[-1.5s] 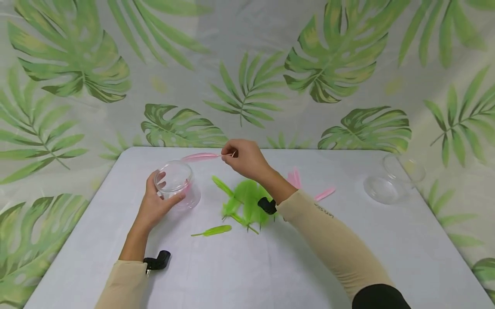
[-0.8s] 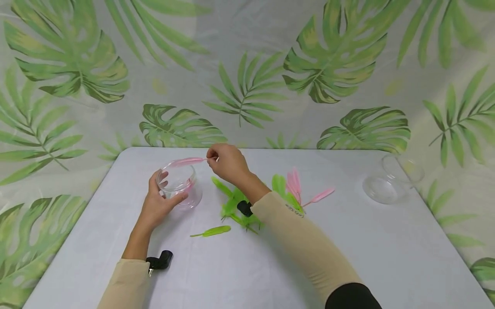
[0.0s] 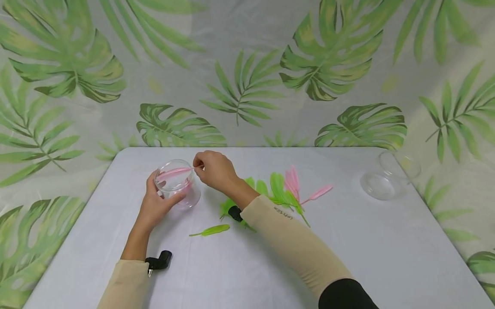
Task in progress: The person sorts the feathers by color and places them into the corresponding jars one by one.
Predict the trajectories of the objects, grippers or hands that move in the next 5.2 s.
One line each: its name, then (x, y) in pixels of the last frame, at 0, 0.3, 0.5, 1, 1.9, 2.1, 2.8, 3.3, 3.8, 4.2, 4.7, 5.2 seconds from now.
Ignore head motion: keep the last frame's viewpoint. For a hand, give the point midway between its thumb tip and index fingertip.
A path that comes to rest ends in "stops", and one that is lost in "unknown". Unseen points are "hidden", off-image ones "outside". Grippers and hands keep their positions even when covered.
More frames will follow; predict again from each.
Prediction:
pink feather: (175, 173) (174, 173) (174, 174) (176, 175) (181, 190) (181, 190) hidden hidden hidden hidden hidden hidden
pink feather: (319, 193) (319, 193) (319, 193) (319, 193) (319, 193) (319, 193) (319, 193) hidden hidden hidden hidden (297, 175)
right hand: (200, 168) (199, 169) (197, 170) (200, 170) (195, 167) (197, 166) (260, 176) (305, 191) (306, 202) (307, 202) (311, 195) (298, 171)

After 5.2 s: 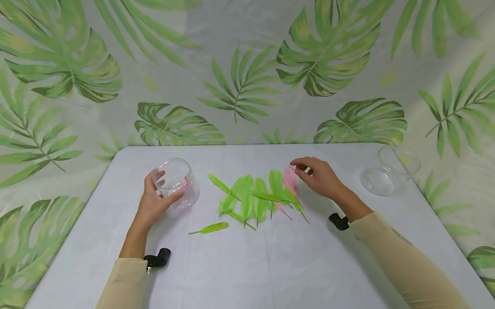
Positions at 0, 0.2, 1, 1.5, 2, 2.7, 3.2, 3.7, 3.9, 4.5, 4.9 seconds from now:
pink feather: (294, 172) (289, 172) (251, 166) (210, 155) (182, 168) (181, 176) (180, 176) (182, 188) (182, 188) hidden hidden
right hand: (296, 168) (288, 163) (258, 148) (226, 140) (200, 154) (199, 163) (196, 164) (194, 163) (195, 162) (223, 156) (257, 171)

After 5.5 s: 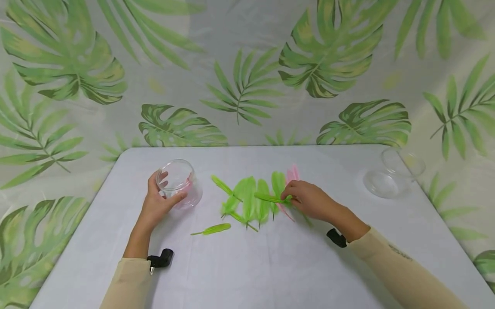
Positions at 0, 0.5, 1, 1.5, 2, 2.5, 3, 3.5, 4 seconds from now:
pink feather: (283, 209) (282, 209) hidden hidden hidden (278, 188) (274, 182) (261, 174) (241, 163)
green feather: (269, 198) (269, 198) (274, 196) (278, 191) (289, 197) (302, 204) stops
right hand: (289, 199) (292, 216) (291, 221) (287, 209) (281, 192) (282, 180) (280, 173) (270, 162) (253, 148)

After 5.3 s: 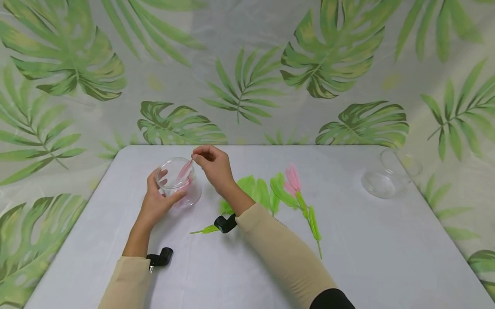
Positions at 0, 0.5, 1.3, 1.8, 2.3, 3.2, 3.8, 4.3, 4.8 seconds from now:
pink feather: (184, 170) (184, 171) (185, 185) (185, 185) hidden hidden hidden hidden hidden
right hand: (197, 155) (197, 157) (196, 163) (200, 164) (254, 170) (309, 191) (304, 194) stops

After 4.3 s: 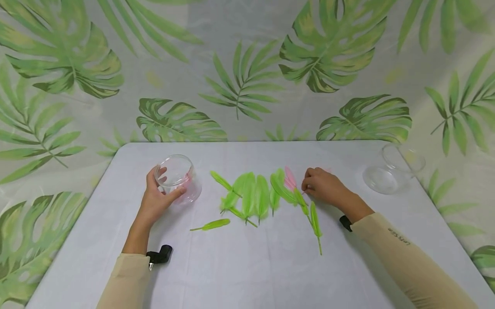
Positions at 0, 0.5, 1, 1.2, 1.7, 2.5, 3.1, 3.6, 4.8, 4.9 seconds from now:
pink feather: hidden hidden hidden (306, 172) (307, 171) (268, 161) (238, 154) (207, 152) (183, 172) (183, 172)
right hand: (307, 191) (305, 189) (305, 174) (307, 165) (305, 155) (276, 145) (247, 138) (220, 136) (197, 159) (197, 160)

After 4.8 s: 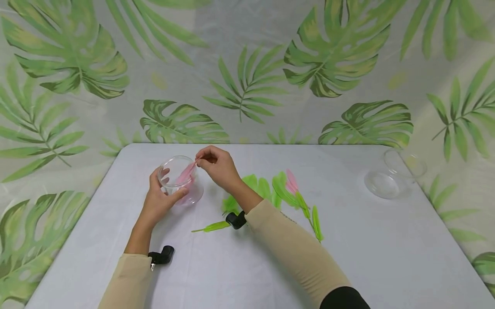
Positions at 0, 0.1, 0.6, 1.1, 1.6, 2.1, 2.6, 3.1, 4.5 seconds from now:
pink feather: (186, 173) (185, 174) (187, 183) (187, 183) hidden hidden hidden hidden hidden
pink feather: (292, 182) (292, 182) (292, 182) (292, 182) (292, 182) (292, 182) (292, 182) (295, 180) (302, 187)
right hand: (200, 161) (200, 162) (196, 164) (204, 166) (242, 165) (275, 167) (299, 180) (300, 188) (305, 190)

